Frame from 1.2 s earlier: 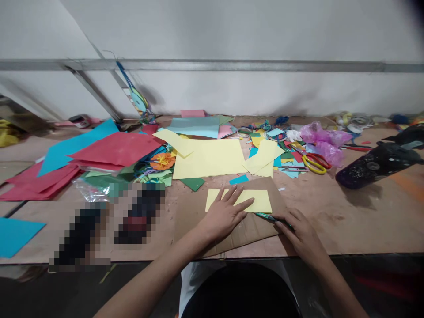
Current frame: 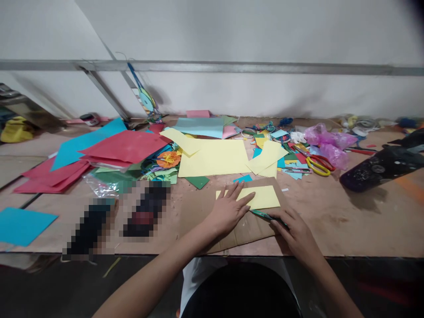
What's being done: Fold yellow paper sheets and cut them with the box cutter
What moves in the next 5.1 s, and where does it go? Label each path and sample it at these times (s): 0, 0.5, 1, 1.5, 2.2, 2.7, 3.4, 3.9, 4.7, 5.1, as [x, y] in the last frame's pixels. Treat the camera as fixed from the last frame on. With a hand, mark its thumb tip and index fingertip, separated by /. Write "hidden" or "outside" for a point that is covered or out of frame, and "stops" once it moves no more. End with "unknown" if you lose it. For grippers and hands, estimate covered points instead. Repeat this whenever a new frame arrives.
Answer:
green box cutter: [269, 218] [268, 218] [261, 220] [247, 221] [238, 222] [233, 226] [238, 230] [238, 231] [239, 233] [259, 227]
yellow paper strip: [250, 198] [251, 199] [249, 200] [250, 200] [246, 201] [248, 201] [249, 190] [267, 156] [279, 161] [279, 161]
folded yellow paper strip: hidden hidden hidden hidden hidden hidden [249, 204] [249, 204] [245, 210] [232, 192]
left hand: [249, 206]/[254, 194] [240, 206]/[245, 193] [234, 205]/[239, 192] [232, 205]/[237, 192] [227, 206]/[235, 194] [227, 206]/[232, 187] [229, 187]/[223, 190] [253, 159]/[250, 157] [248, 194]/[250, 181] [222, 176]/[213, 160]
right hand: [273, 219]/[265, 214] [272, 219]/[264, 214] [265, 220]/[256, 216] [254, 222]/[246, 219] [243, 223]/[236, 221] [243, 227]/[236, 227] [247, 233]/[242, 231] [247, 235]/[242, 232] [249, 234]/[242, 233] [267, 229]/[258, 225]

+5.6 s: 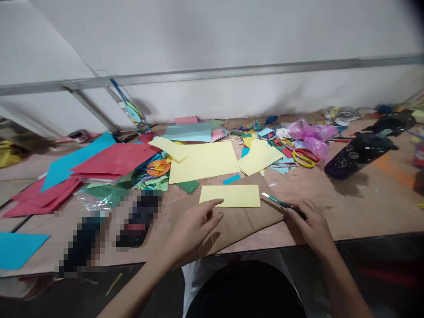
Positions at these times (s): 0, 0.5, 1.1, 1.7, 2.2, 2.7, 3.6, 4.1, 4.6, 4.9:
green box cutter: [284, 205] [281, 207] [280, 207] [281, 209] [281, 209] [282, 210] [280, 213] [279, 214] [275, 214] [271, 215]
left hand: [221, 213]/[223, 202] [248, 212]/[250, 194] [247, 212]/[250, 194] unknown
right hand: [288, 208]/[283, 204] [286, 208]/[281, 206] [286, 209]/[280, 207] [287, 211]/[280, 208] [287, 211]/[281, 208] [288, 212]/[281, 209] [284, 214]/[277, 212] [283, 213]/[276, 213] [280, 214]/[273, 214] [276, 215]/[269, 215]

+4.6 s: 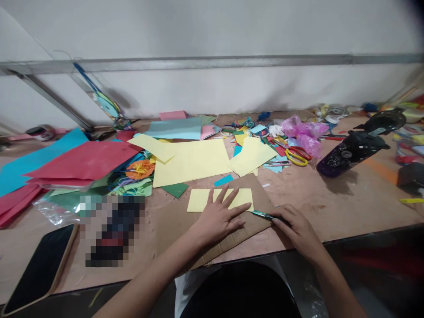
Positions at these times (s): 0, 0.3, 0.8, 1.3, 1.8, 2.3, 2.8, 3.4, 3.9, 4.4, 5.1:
green box cutter: [269, 217] [265, 219] [263, 216] [261, 217] [257, 217] [256, 217] [248, 221] [245, 220] [236, 224] [224, 230] [227, 240]
folded yellow paper strip: [220, 200] [220, 200] [222, 201] [223, 201] [224, 201] [227, 201] [229, 201] [232, 200] stops
left hand: [246, 221]/[251, 205] [245, 221]/[250, 204] [238, 209]/[243, 194] unknown
right hand: [274, 217]/[267, 216] [270, 218]/[263, 218] [269, 215]/[262, 214] [266, 216]/[259, 215] [263, 215]/[255, 213] [262, 216]/[254, 213] [255, 219]/[247, 216] [252, 219]/[244, 215] [245, 222]/[237, 219] [236, 227]/[228, 224] [240, 235]/[233, 234]

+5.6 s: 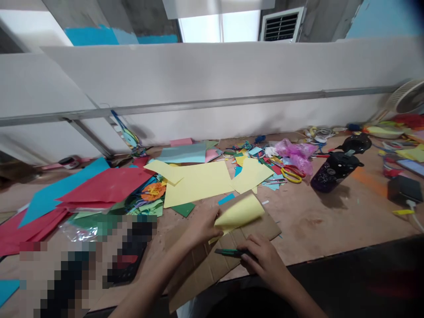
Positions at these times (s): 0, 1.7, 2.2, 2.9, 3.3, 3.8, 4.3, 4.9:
green box cutter: [233, 253] [284, 215] [288, 213] [293, 210] [296, 212] stops
brown cardboard mat: [219, 246] [219, 246] [219, 246] [219, 246] [219, 236] [226, 225] [219, 243] [219, 243]
folded yellow paper strip: [238, 215] [247, 166] stops
large yellow paper sheet: [198, 182] [198, 182] [198, 182] [198, 182] [198, 182] [199, 180] [198, 178] [195, 173]
left hand: [219, 231]/[223, 218] [226, 190]/[224, 174] [204, 184]/[202, 175] [208, 202]/[208, 187] [214, 201]/[213, 191] [209, 197]/[209, 193] [209, 194]/[210, 193] [200, 183]/[197, 187]
right hand: [241, 254]/[237, 252] [291, 218]/[285, 214] unknown

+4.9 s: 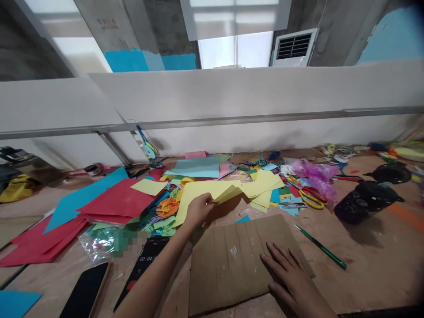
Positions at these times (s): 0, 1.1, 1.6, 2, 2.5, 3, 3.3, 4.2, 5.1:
large yellow paper sheet: [211, 192] [258, 285] [258, 262] [254, 242] [253, 243] [251, 241] [251, 242] [251, 240] [258, 237]
left hand: [215, 202]/[212, 206] [230, 293]/[224, 297] [231, 277]/[237, 285] [231, 251]/[234, 247] [228, 253]/[226, 225] [227, 252]/[228, 231] [228, 254]/[229, 234] [229, 252]/[230, 233] [225, 251]/[227, 237]
right hand: [268, 283]/[259, 256] [285, 272]/[279, 262] [281, 282]/[276, 278] [281, 251]/[280, 238] [282, 256]/[276, 246] [281, 253]/[275, 243] [282, 256]/[276, 246] [281, 254]/[276, 244] [284, 255]/[273, 247]

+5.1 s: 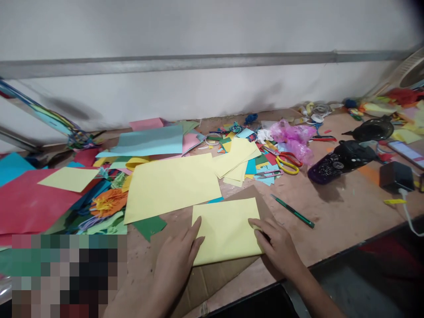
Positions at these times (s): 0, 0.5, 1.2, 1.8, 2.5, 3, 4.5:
large yellow paper sheet: [227, 231] [227, 230] [232, 229] [235, 229] [231, 228] [227, 227] [221, 228]
left hand: [196, 236]/[200, 220] [196, 239]/[211, 222] [234, 268]/[239, 235] [224, 245]/[226, 218] [204, 223]/[199, 195] [201, 210]/[189, 187] [192, 212]/[193, 213]
right hand: [259, 229]/[249, 223] [259, 229]/[249, 223] [257, 217]/[250, 205] [250, 208]/[254, 206] [252, 210]/[246, 207] [249, 207]/[242, 194] [244, 202]/[253, 202]

